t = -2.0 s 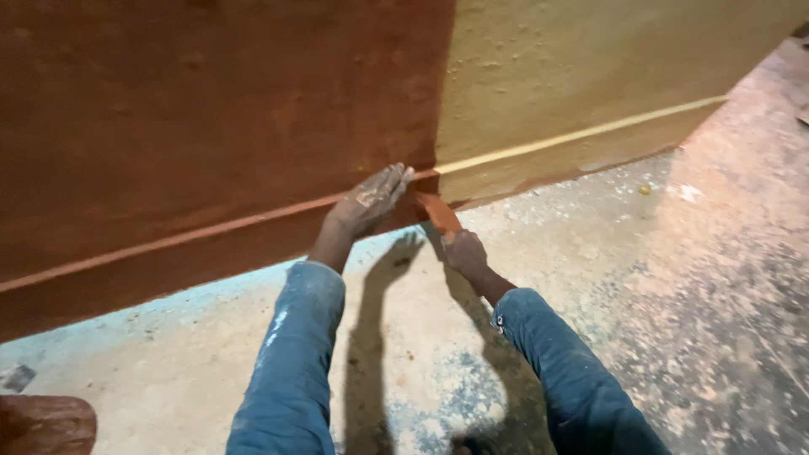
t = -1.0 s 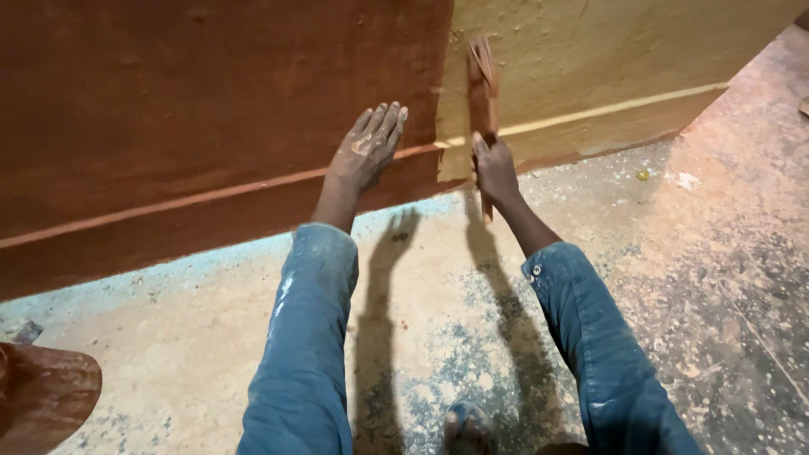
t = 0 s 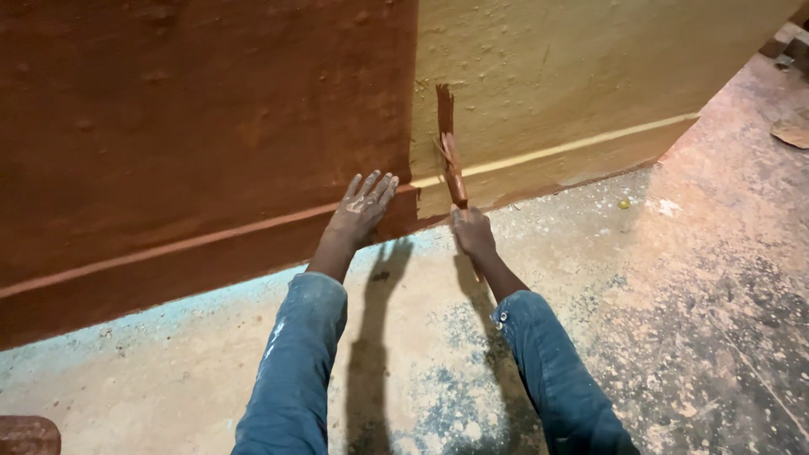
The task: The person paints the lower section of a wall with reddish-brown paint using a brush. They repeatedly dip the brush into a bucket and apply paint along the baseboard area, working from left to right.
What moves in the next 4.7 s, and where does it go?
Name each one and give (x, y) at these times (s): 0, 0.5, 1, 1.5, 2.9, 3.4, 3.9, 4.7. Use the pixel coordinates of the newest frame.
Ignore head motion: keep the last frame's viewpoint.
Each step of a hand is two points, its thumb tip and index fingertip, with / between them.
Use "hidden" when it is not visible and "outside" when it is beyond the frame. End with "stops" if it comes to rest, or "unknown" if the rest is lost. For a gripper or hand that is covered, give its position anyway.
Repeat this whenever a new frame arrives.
paint-covered flat brush: (455, 183) (451, 203) (449, 219) (450, 235) (414, 215) (503, 193) (408, 227) (477, 213)
left hand: (372, 218)/(396, 177) (384, 231)/(406, 185) (390, 240)/(408, 190) (391, 228)/(413, 187) (378, 209)/(393, 163) (384, 223)/(401, 170) (366, 198)/(379, 171) (375, 200)/(399, 171)
right hand: (456, 210)/(461, 217) (453, 226)/(454, 244) (450, 235)/(457, 255) (449, 247)/(456, 263) (425, 237)/(434, 232) (491, 218)/(501, 213) (426, 249)/(437, 240) (468, 233)/(474, 235)

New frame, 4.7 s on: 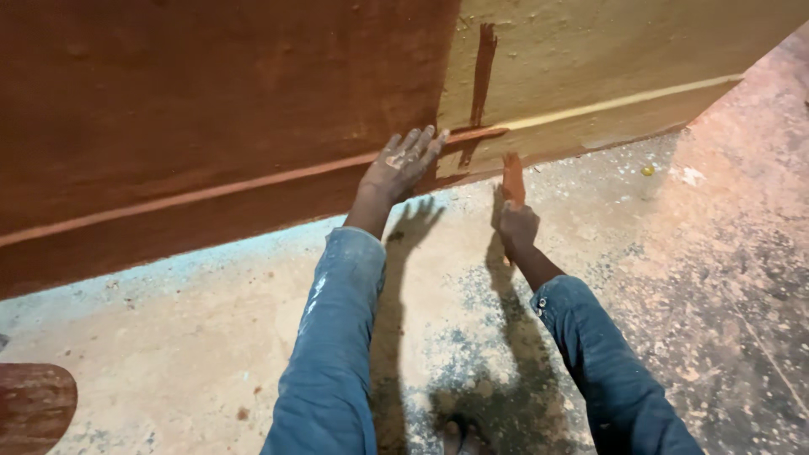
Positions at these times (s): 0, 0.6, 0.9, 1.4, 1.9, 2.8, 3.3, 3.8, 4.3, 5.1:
paint-covered flat brush: (513, 185) (405, 232) (507, 178) (457, 177) (452, 198) (410, 239) (528, 161) (401, 231) (494, 178) (419, 221)
left hand: (416, 162)/(446, 132) (426, 188)/(423, 135) (416, 194)/(431, 149) (429, 191)/(430, 157) (439, 194)/(435, 155) (406, 186)/(421, 159) (402, 187)/(428, 161) (410, 189)/(432, 169) (409, 189)/(420, 178) (404, 189)/(412, 177)
right hand: (502, 205)/(507, 207) (428, 247)/(436, 243) (497, 204)/(498, 197) (463, 219)/(462, 207) (461, 214)/(470, 213) (421, 241)/(414, 238) (508, 187)/(512, 189) (408, 239)/(413, 238) (491, 200)/(493, 202) (435, 231)/(447, 230)

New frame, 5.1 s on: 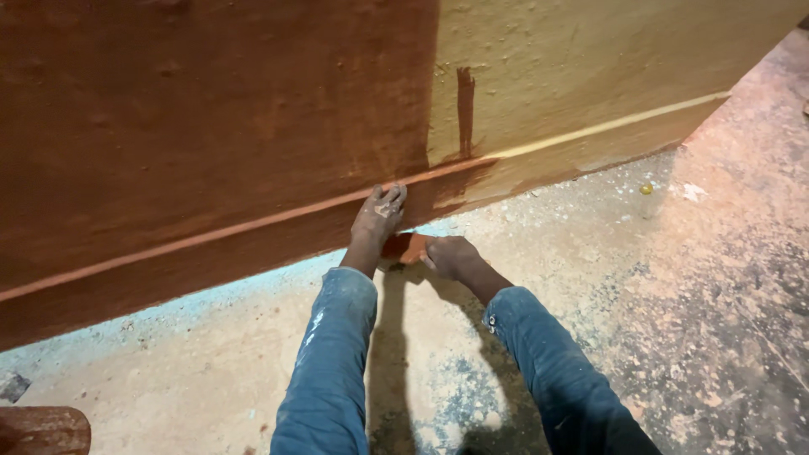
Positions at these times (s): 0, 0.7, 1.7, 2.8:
paint-covered flat brush: (408, 248) (493, 210) (533, 196) (530, 174)
left hand: (391, 217)/(398, 204) (394, 216)/(404, 202) (376, 230)/(396, 209) (400, 220)/(405, 215)
right hand: (425, 256)/(438, 254) (493, 227)/(503, 226) (515, 206)/(532, 203) (513, 199)/(512, 212)

